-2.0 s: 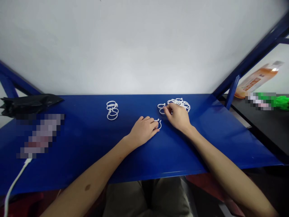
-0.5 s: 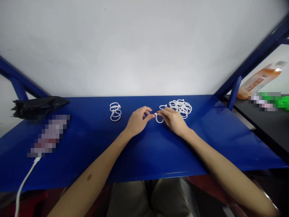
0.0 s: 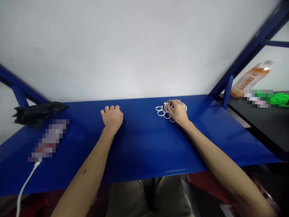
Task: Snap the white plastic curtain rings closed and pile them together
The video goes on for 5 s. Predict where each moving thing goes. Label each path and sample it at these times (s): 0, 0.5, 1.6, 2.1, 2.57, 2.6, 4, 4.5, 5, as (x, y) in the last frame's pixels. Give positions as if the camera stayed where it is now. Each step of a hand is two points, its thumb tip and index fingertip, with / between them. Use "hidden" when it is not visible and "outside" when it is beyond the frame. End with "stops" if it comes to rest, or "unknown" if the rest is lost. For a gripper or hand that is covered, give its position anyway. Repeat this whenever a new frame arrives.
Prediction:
white plastic curtain ring: (119, 109) (127, 110) (151, 118) (153, 121) (150, 120) (150, 120) (169, 106) hidden hidden
white plastic curtain ring: hidden hidden (143, 122) (141, 119) (141, 119) (141, 119) (144, 120) (148, 117) (151, 118)
left hand: (121, 111)/(119, 110) (131, 110)/(130, 108) (143, 117)/(147, 117) (149, 118)/(153, 115) (148, 116)/(147, 116) (149, 116)/(147, 116) (146, 122)/(147, 117) (152, 122)/(145, 116) (150, 116)/(147, 118)
right hand: (168, 104)/(166, 103) (169, 103)/(168, 102) (153, 117)/(153, 117) (153, 118)/(150, 119) (153, 118)/(150, 115) (152, 118)/(149, 116) (168, 105)/(166, 106) (153, 123)/(148, 116) (154, 117)/(152, 116)

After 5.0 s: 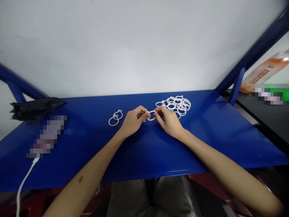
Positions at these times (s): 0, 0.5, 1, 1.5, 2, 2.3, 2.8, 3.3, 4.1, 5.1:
white plastic curtain ring: (151, 115) (150, 124) (180, 99) hidden hidden hidden hidden hidden hidden hidden
white plastic curtain ring: (118, 115) (118, 115) (126, 115) (134, 116) (141, 112) (146, 117) (150, 120) (150, 121) (162, 108) hidden
white plastic curtain ring: (113, 121) (113, 121) (113, 121) (113, 121) (113, 121) (113, 121) (113, 121) (113, 121) hidden (140, 120)
left hand: (151, 113)/(147, 115) (152, 116)/(147, 117) (134, 111)/(128, 109) (139, 117)/(140, 109) (146, 113)/(147, 110) (151, 112)/(148, 110) (151, 114)/(151, 113) (151, 115)/(153, 115) (144, 111)/(141, 109) (143, 121)/(146, 119)
right hand: (155, 114)/(153, 112) (152, 119)/(149, 122) (181, 100)/(177, 100) (177, 101)/(175, 102) (153, 118)/(151, 109) (151, 119)/(151, 119) (154, 117)/(152, 118) (154, 117)/(152, 118) (163, 106)/(160, 105) (175, 97)/(175, 95)

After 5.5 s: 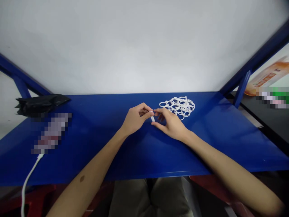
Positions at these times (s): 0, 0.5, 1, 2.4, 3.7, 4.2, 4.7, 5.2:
white plastic curtain ring: (152, 116) (154, 122) (171, 107) hidden hidden hidden hidden hidden
left hand: (155, 113)/(151, 112) (155, 113)/(151, 113) (153, 117)/(150, 111) (151, 119)/(149, 111) (153, 115)/(153, 108) (150, 117)/(156, 110) (153, 116)/(154, 116) (149, 121)/(153, 116)
right hand: (153, 123)/(153, 113) (156, 119)/(157, 122) (170, 104)/(166, 104) (168, 107)/(175, 98) (160, 112)/(164, 98) (161, 114)/(157, 107) (160, 116)/(158, 116) (157, 120)/(158, 118)

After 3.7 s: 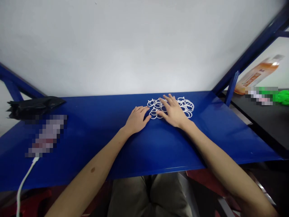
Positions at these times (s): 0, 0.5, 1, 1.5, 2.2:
left hand: (150, 115)/(150, 108) (147, 117)/(152, 110) (150, 116)/(151, 116) (146, 120)/(150, 116) (150, 118)/(148, 118)
right hand: (156, 112)/(160, 98) (157, 114)/(154, 107) (157, 116)/(155, 115) (154, 119)/(155, 117) (159, 121)/(161, 118)

